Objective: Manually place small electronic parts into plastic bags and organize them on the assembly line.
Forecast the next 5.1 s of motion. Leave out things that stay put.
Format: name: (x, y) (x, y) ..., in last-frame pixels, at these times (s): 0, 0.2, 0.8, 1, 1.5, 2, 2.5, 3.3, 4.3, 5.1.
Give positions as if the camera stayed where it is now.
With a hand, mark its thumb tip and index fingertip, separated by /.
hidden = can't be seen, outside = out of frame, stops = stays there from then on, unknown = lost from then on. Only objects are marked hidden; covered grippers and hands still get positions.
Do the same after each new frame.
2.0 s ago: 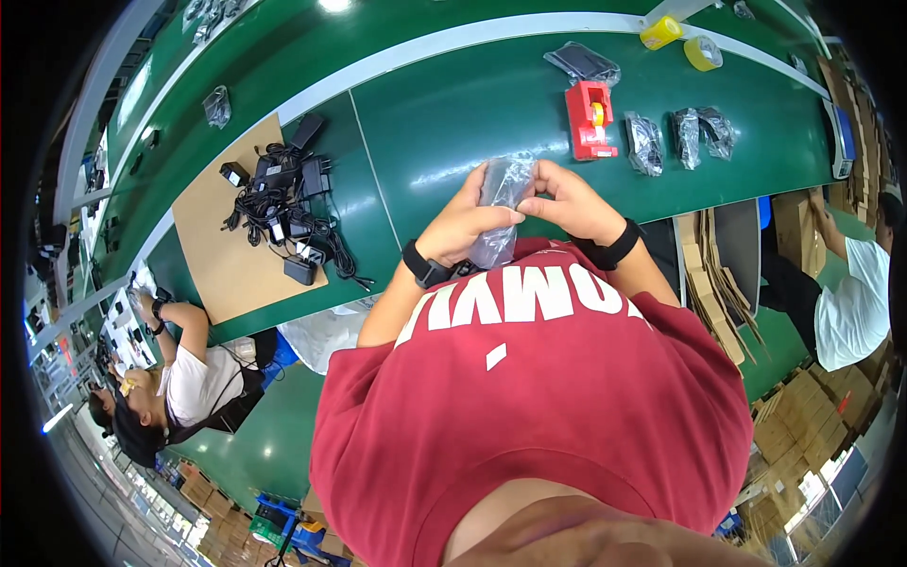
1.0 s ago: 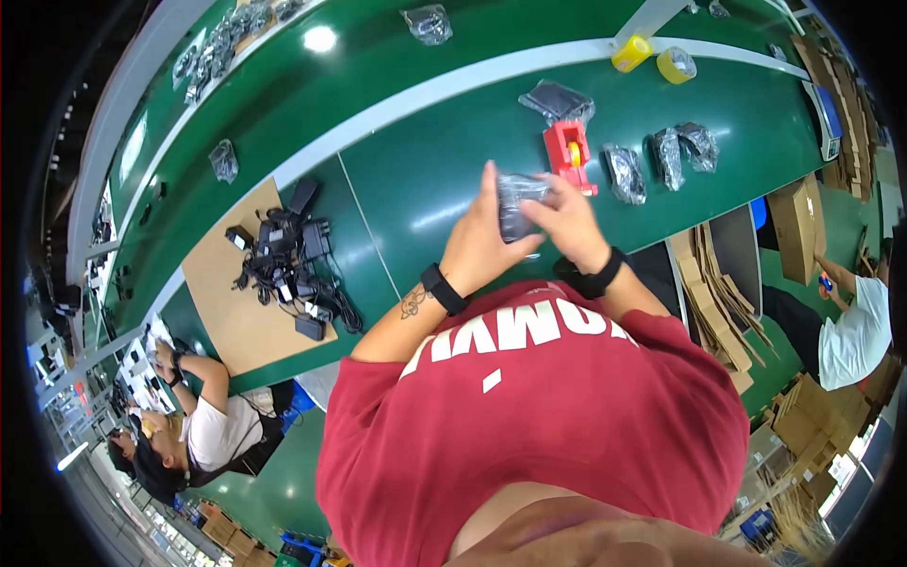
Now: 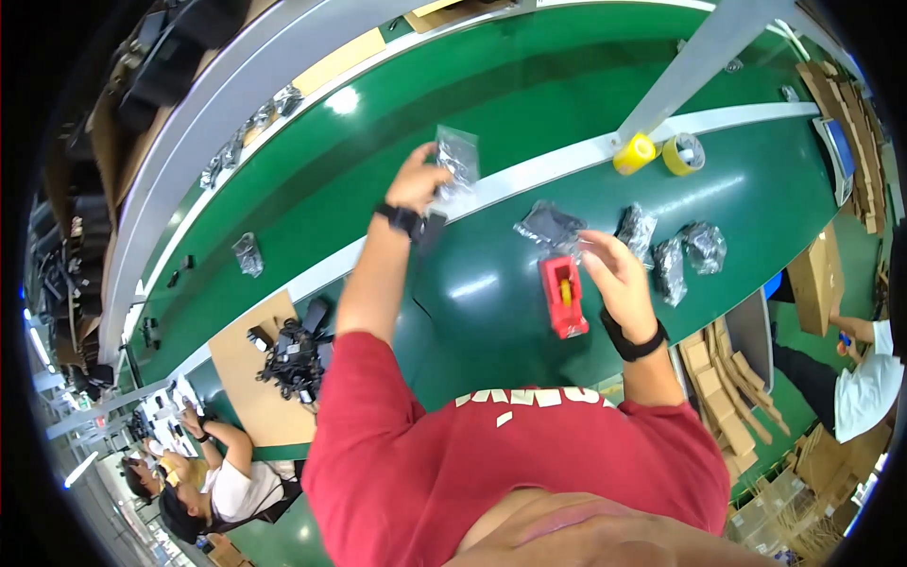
black adapter in clear plastic bag: (455, 164) (458, 319) (417, 440) (422, 432) (451, 412) (455, 397) (458, 396) (472, 382) (575, 328) (647, 306)
black adapter in clear plastic bag: (551, 227) (551, 227) (551, 227) (551, 227) (551, 227) (551, 227) (551, 227) (551, 227) (551, 227) (488, 280)
left hand: (451, 176)/(443, 148) (454, 320)/(446, 252) (445, 415)/(400, 368) (452, 418)/(410, 370) (464, 420)/(437, 375) (467, 417)/(439, 371) (467, 418)/(434, 380) (476, 423)/(446, 381) (520, 422)/(503, 362) (468, 369)/(451, 325)
right hand: (586, 260)/(585, 235) (497, 276)/(503, 269) (444, 401)/(453, 399) (445, 414)/(455, 407) (570, 326)/(585, 321) (569, 356)/(572, 357) (565, 371)/(570, 374) (481, 407)/(486, 397) (566, 351)/(576, 328) (501, 318)/(506, 301)

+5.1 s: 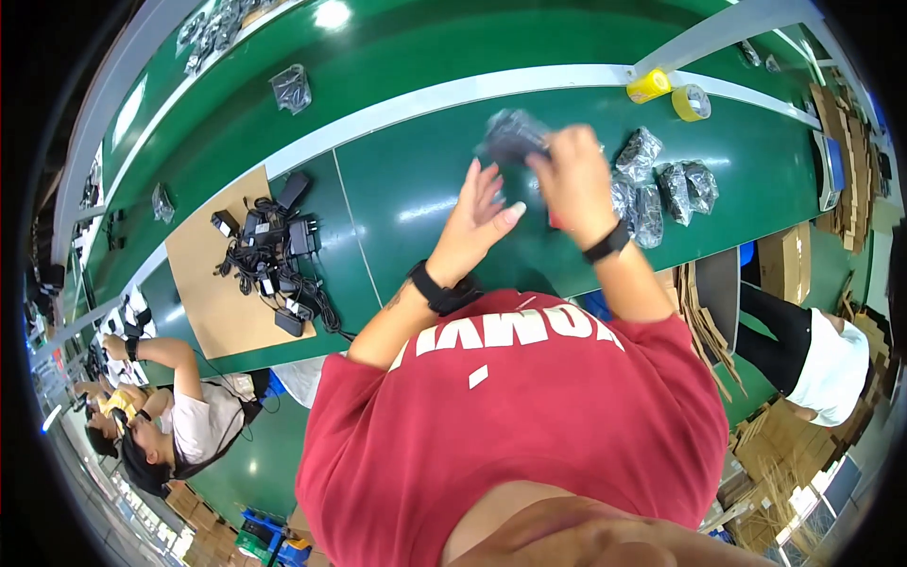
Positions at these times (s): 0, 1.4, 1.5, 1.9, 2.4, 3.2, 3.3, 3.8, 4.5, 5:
black adapter in clear plastic bag: (516, 139) (456, 307) (453, 305) (449, 322) (455, 289) (465, 309) (469, 317) (458, 275) (480, 281) (472, 293)
left hand: (502, 208)/(480, 167) (467, 318)/(423, 233) (464, 318)/(422, 233) (456, 341)/(430, 235) (463, 294)/(423, 232) (477, 321)/(467, 236) (476, 331)/(481, 251) (469, 293)/(451, 234) (483, 293)/(464, 235) (482, 290)/(455, 240)
right hand: (538, 165)/(547, 147) (470, 277)/(487, 271) (471, 280)/(490, 276) (477, 284)/(476, 287) (489, 253)/(485, 260) (496, 264)/(500, 263) (497, 263)/(502, 256) (574, 213)/(593, 201) (586, 239)/(587, 245) (490, 282)/(493, 285)

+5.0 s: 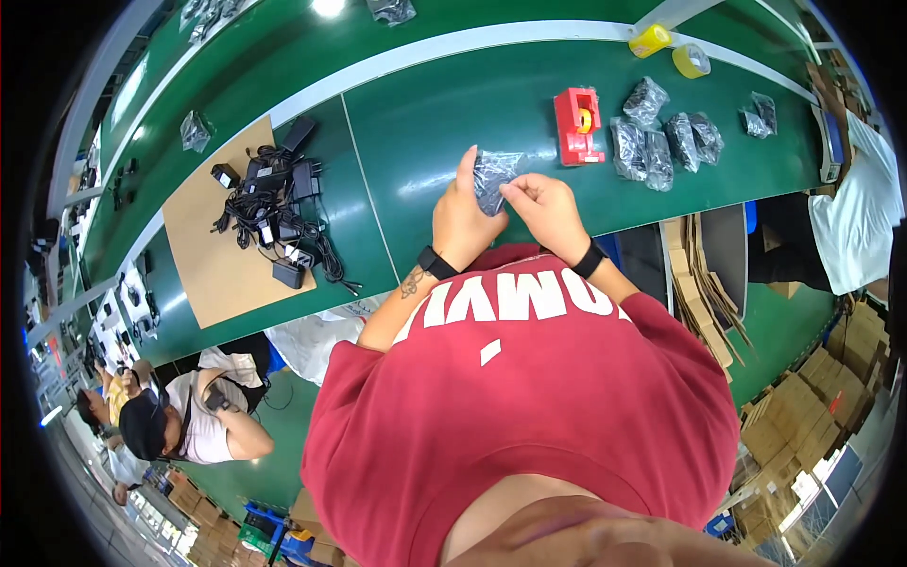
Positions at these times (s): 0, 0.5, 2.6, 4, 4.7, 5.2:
black adapter in clear plastic bag: (495, 179) (492, 188) (705, 88) stops
black adapter in clear plastic bag: (391, 10) (391, 10) (510, 29) (467, 144) (475, 183) (480, 181)
left hand: (497, 205)/(469, 149) (497, 217)/(468, 160) (502, 38)/(492, 7) (474, 178)/(438, 105) (490, 209)/(474, 157) (492, 210)/(470, 158)
right hand: (507, 189)/(510, 195) (499, 191)/(505, 196) (573, 43)/(572, 35) (488, 129)/(497, 132) (591, 128)/(600, 131) (594, 164)/(594, 175)

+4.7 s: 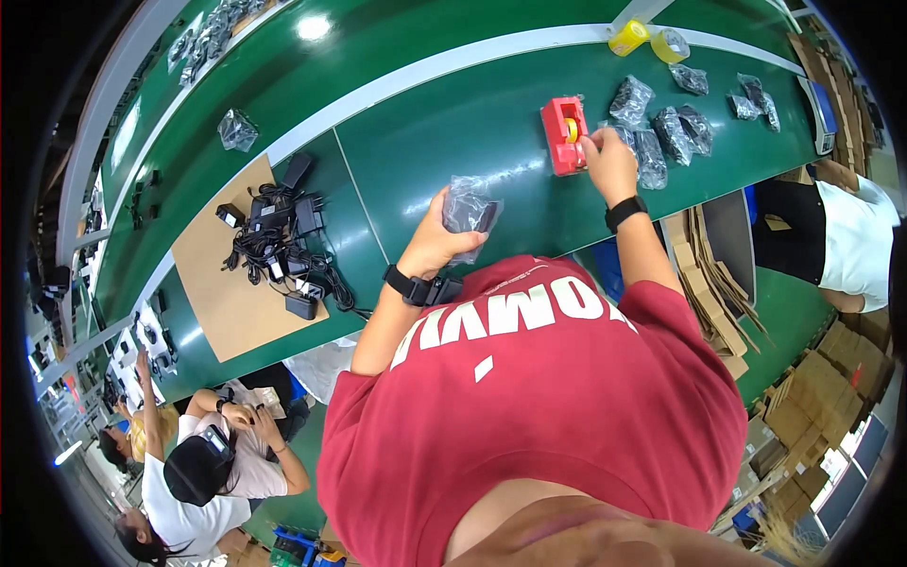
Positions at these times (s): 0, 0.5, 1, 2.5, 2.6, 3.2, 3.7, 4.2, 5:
black adapter in clear plastic bag: (469, 213) (474, 210) (488, 202) (506, 194) (514, 183) (675, 82) (680, 98) stops
black adapter in clear plastic bag: (237, 130) (237, 130) (237, 130) (237, 130) (237, 130) (281, 79) (373, 33) (396, 118) (421, 182)
left hand: (485, 237)/(467, 186) (488, 236)/(464, 186) (491, 231)/(456, 182) (506, 231)/(459, 177) (503, 214)/(467, 158) (286, 81)/(258, 90) (374, 74)/(386, 57) (427, 153)/(431, 120) (473, 187)/(416, 136)
right hand: (579, 142)/(589, 144) (587, 177)/(589, 188) (515, 212)/(518, 218) (492, 201)/(496, 181) (510, 176)/(515, 158) (668, 75)/(689, 82) (493, 62)/(494, 49) (449, 120)/(460, 119) (469, 155)/(477, 157)

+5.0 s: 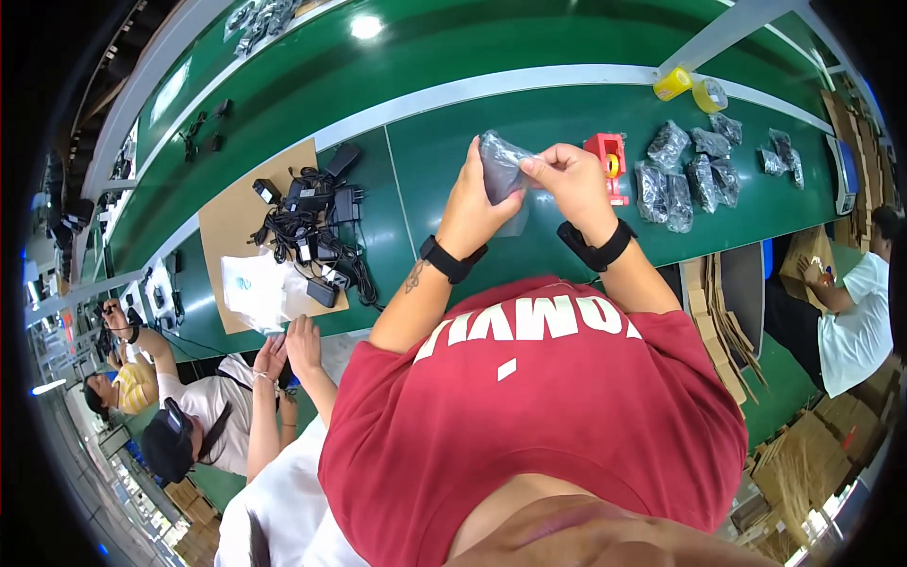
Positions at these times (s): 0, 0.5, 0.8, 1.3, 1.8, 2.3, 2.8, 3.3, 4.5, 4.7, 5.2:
black adapter in clear plastic bag: (503, 170) (519, 209) (519, 220) (530, 224) (531, 237) (531, 214) (533, 215) (529, 231) (479, 212) (484, 217) (500, 243)
left hand: (521, 195)/(476, 139) (520, 222)/(536, 199) (508, 224)/(546, 215) (535, 243)/(537, 220) (532, 262)/(530, 231) (530, 235)/(514, 201) (531, 236)/(510, 196) (536, 249)/(525, 214) (499, 236)/(455, 199) (493, 240)/(436, 204) (509, 277)/(475, 231)
right hand: (524, 164)/(530, 168) (532, 164)/(537, 168) (523, 174)/(532, 180) (535, 191)/(542, 193) (620, 172)/(633, 172) (610, 219)/(612, 227) (530, 226)/(541, 232) (532, 235)/(550, 241) (533, 221)/(534, 206) (486, 232)/(500, 207) (500, 255)/(502, 242)

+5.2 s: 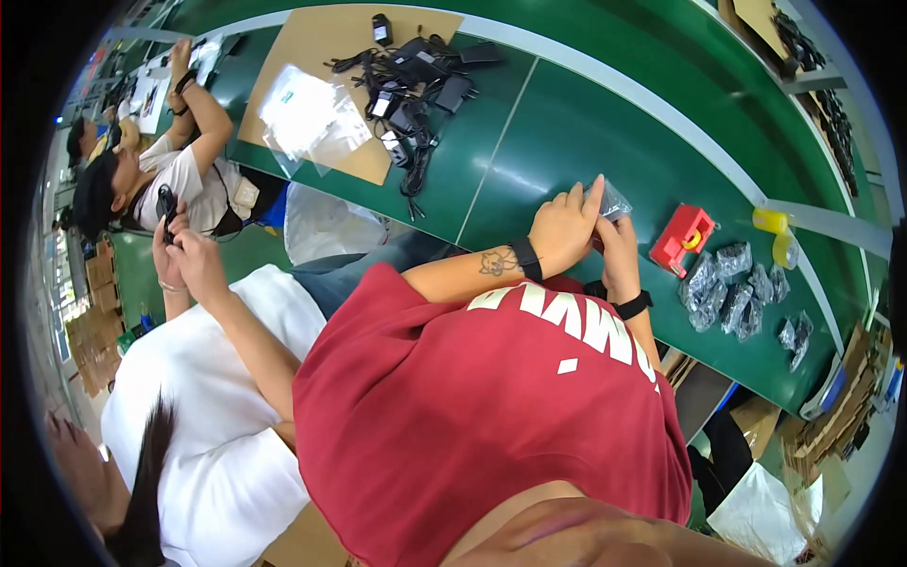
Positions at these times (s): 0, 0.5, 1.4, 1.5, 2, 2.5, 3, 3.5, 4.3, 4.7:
black adapter in clear plastic bag: (611, 203) (746, 289) (742, 281) stops
left hand: (591, 237)/(595, 177) (571, 204)/(572, 177) (494, 173)/(489, 166) (492, 162)/(486, 153) (496, 183)/(489, 179) (464, 281)/(457, 287) (468, 272)/(460, 274) (489, 280)/(480, 282) (489, 247)/(481, 254) (485, 203)/(476, 226)
right hand: (596, 213)/(599, 202) (739, 280)/(740, 281) (602, 257)/(607, 232) (597, 260)/(602, 236) (593, 257)/(599, 252) (593, 240)/(598, 243) (581, 232)/(587, 226) (576, 225)/(580, 213) (592, 193)/(589, 195) (593, 167)/(589, 172)

